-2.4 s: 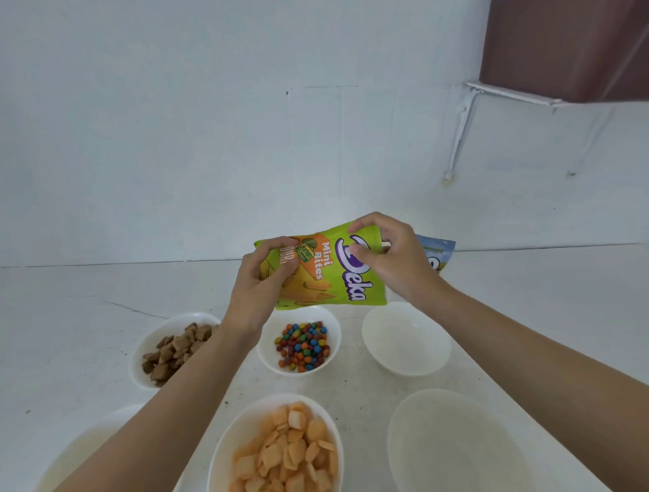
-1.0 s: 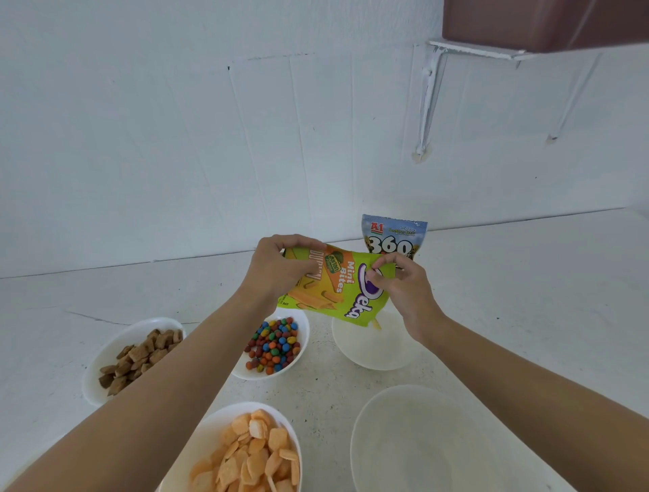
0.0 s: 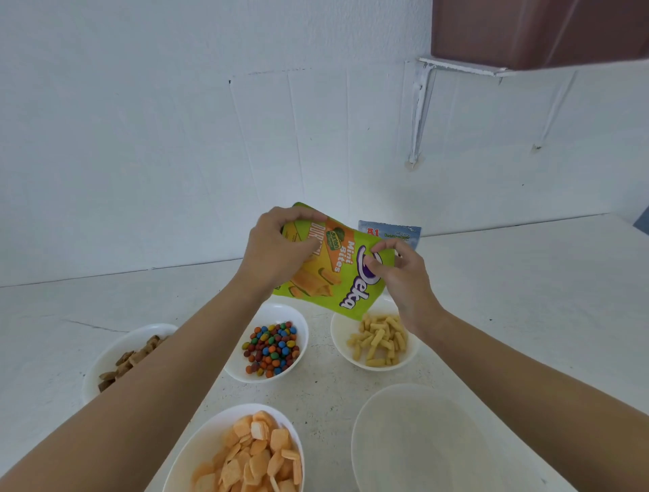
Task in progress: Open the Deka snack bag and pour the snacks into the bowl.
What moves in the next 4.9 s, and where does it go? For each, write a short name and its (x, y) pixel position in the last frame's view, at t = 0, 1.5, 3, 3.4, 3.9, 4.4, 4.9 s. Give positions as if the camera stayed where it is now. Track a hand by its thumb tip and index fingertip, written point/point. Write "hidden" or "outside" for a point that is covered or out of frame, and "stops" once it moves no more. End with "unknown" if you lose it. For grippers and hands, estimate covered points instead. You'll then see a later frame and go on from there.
green Deka snack bag: (330, 262) (364, 268) (291, 257) (233, 267) outside outside outside
left hand: (317, 240)/(327, 214) (364, 235)/(385, 228) (235, 279)/(230, 228) (186, 282)/(188, 292) outside unknown
right hand: (365, 256)/(372, 252) (361, 277)/(367, 264) (326, 251)/(323, 242) (245, 243)/(263, 245) outside unknown

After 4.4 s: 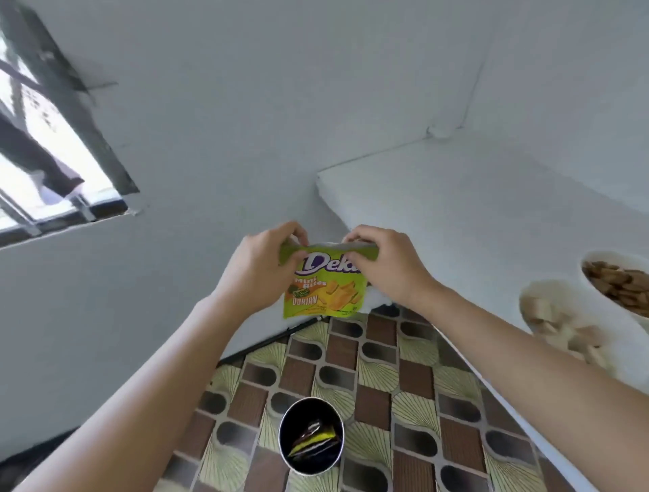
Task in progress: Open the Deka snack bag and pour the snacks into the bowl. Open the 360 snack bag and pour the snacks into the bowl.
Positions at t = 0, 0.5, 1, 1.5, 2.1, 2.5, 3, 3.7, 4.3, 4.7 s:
green Deka snack bag: (327, 280) (289, 369) (297, 404) (318, 421) (318, 421) hidden hidden hidden hidden hidden
left hand: (303, 249)/(305, 246) (261, 356)/(262, 350) (277, 401)/(278, 398) (283, 383)/(279, 387) (415, 221)/(412, 225) outside outside outside outside outside
right hand: (350, 255)/(344, 252) (294, 348)/(290, 345) (301, 387)/(298, 385) (308, 377)/(307, 377) (442, 248)/(437, 253) outside unknown

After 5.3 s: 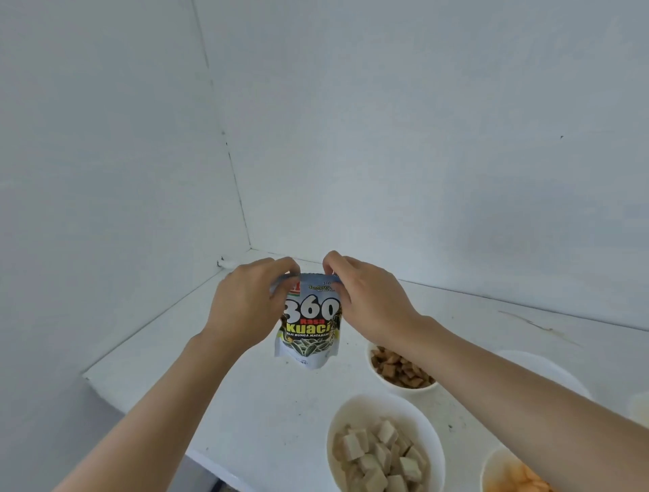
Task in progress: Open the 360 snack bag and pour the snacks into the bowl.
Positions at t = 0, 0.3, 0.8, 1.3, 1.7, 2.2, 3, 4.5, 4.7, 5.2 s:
blue 360 Kuaci snack bag: (309, 320) (282, 353) (281, 373) (279, 371) (281, 371) (279, 374) (281, 372) (283, 365) (281, 363) (279, 359)
left hand: (292, 272)/(295, 275) (263, 314)/(266, 319) (265, 340)/(265, 344) (264, 343)/(267, 343) (268, 348)/(263, 347) (269, 347)/(273, 344) (267, 329)/(245, 353) (277, 344)/(261, 343) (271, 351)/(258, 330) (287, 379)/(277, 395)
right hand: (338, 282)/(333, 275) (308, 316)/(299, 312) (303, 338)/(295, 341) (301, 344)/(289, 343) (310, 341)/(300, 341) (287, 348)/(286, 345) (296, 345)/(295, 352) (297, 342)/(299, 347) (295, 342)/(293, 344) (296, 346)/(265, 346)

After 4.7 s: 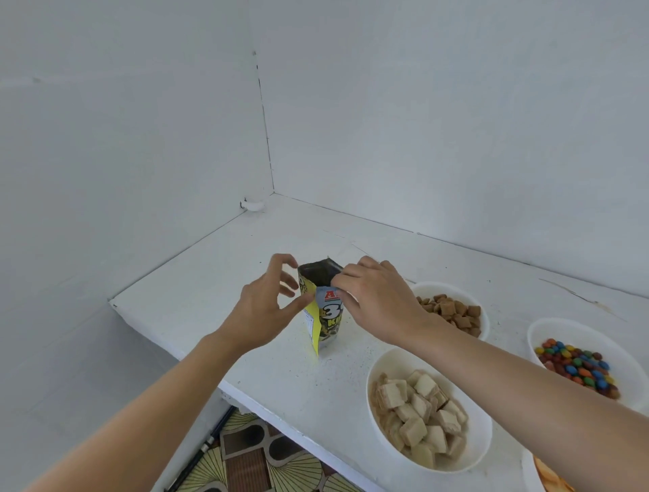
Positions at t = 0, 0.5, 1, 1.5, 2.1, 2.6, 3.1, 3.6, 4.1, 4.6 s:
blue 360 Kuaci snack bag: (323, 307) (318, 303) (330, 291) (385, 239) (495, 227) outside outside outside outside outside
left hand: (314, 295)/(300, 272) (323, 325)/(311, 339) (319, 308)/(315, 314) (351, 261)/(355, 250) (451, 249)/(453, 222) outside outside outside outside outside
right hand: (340, 288)/(336, 290) (339, 292)/(305, 290) (328, 268)/(319, 273) (384, 179)/(371, 181) (531, 155)/(527, 159) outside outside outside outside outside

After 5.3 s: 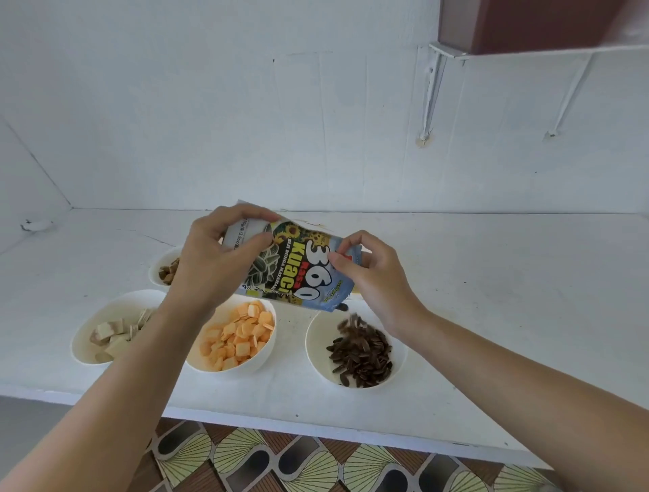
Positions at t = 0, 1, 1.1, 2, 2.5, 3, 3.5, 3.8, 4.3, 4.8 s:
blue 360 Kuaci snack bag: (294, 262) (303, 249) (311, 267) (345, 294) (343, 278) (344, 260) (332, 281) (314, 253) (238, 240) (143, 280)
left hand: (269, 233)/(274, 220) (292, 212)/(299, 192) (304, 237)/(316, 215) (357, 253)/(378, 248) (354, 244)/(367, 215) (342, 206)/(344, 206) (330, 232)/(334, 230) (278, 211)/(283, 211) (208, 277)/(167, 240) (112, 264)/(103, 260)
right hand: (331, 254)/(341, 258) (344, 255)/(352, 268) (348, 268)/(356, 283) (333, 295)/(341, 270) (341, 270)/(342, 258) (343, 281)/(346, 267) (333, 305)/(335, 283) (334, 279)/(335, 264) (283, 231)/(279, 230) (158, 228)/(164, 240)

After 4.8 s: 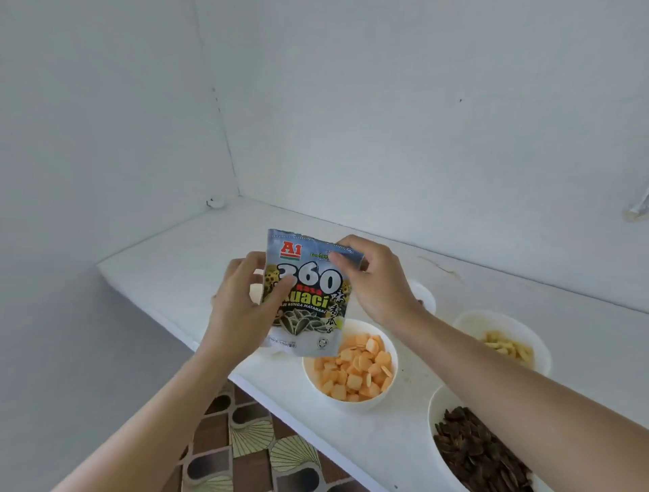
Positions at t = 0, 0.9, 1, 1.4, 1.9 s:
blue 360 Kuaci snack bag: (308, 293) outside outside outside outside
left hand: (291, 272)/(283, 265) outside outside outside outside
right hand: (334, 250)/(334, 262) outside outside outside outside

